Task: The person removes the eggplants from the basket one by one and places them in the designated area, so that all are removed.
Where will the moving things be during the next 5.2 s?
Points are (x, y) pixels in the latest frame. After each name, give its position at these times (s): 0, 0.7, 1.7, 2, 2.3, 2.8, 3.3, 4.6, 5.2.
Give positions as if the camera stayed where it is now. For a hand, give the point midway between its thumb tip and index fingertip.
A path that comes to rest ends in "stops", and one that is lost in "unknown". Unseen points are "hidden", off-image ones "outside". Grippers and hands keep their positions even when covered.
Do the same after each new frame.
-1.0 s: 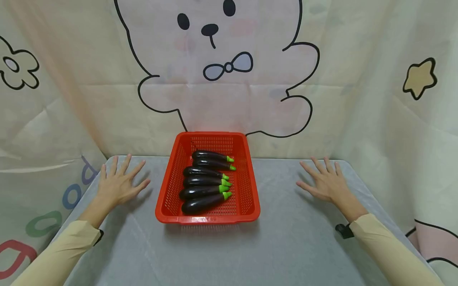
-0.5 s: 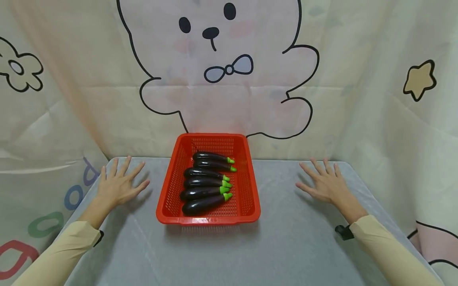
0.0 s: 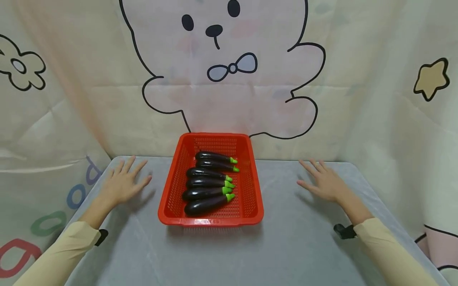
left hand: (150, 170) (152, 168) (178, 170) stops
right hand: (304, 172) (292, 161) (259, 152) (251, 148) (241, 143) (228, 138) (220, 141) (215, 151) (215, 154)

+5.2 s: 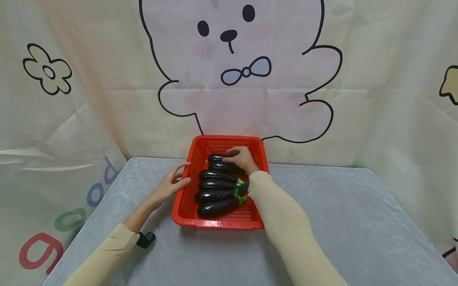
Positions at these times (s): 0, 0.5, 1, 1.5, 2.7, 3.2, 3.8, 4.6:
dark purple eggplant: (227, 159) (227, 159) (227, 159) (224, 153) (228, 137) (243, 139) (257, 137) (281, 143)
right hand: (227, 156) (228, 158) (227, 156) (224, 150) (231, 135) (247, 136) (263, 135) (287, 140)

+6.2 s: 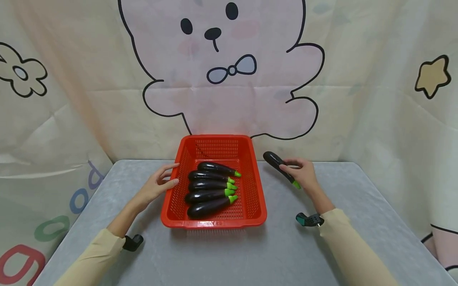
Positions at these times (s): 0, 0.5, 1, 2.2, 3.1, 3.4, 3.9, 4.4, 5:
dark purple eggplant: (281, 167) (277, 168) (275, 171) (272, 173) (272, 173) (267, 173) stops
right hand: (286, 164) (283, 165) (281, 167) (280, 169) (279, 170) (282, 168) (283, 164) (278, 157) (266, 149)

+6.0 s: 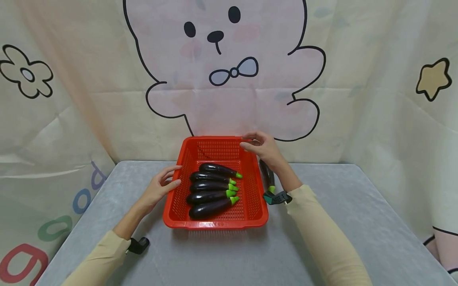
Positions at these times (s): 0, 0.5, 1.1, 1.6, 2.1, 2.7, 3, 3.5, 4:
right hand: (246, 142) (235, 141) (223, 145) (215, 149) (212, 156) (214, 162) (214, 164) stops

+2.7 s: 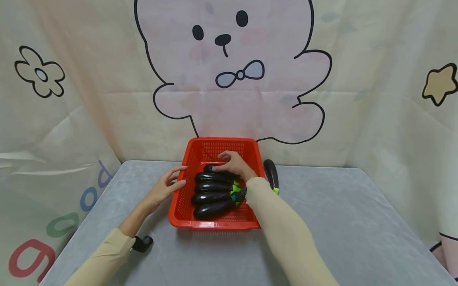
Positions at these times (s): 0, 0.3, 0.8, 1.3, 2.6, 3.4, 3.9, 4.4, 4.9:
dark purple eggplant: (223, 171) (224, 170) (223, 170) (223, 170) (214, 155) (227, 148) (234, 145) (243, 142) (256, 143)
right hand: (219, 163) (219, 165) (220, 167) (220, 168) (212, 150) (225, 143) (234, 139) (244, 136) (259, 136)

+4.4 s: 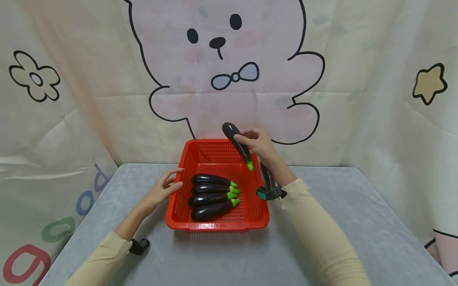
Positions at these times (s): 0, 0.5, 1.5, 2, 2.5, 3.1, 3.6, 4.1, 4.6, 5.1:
dark purple eggplant: (239, 143) (252, 143) (273, 154) (280, 158) (286, 166) (293, 168) (294, 171) (290, 171) (288, 174) (284, 174)
right hand: (240, 137) (254, 137) (279, 147) (286, 151) (293, 159) (299, 162) (301, 165) (297, 165) (294, 167) (290, 166)

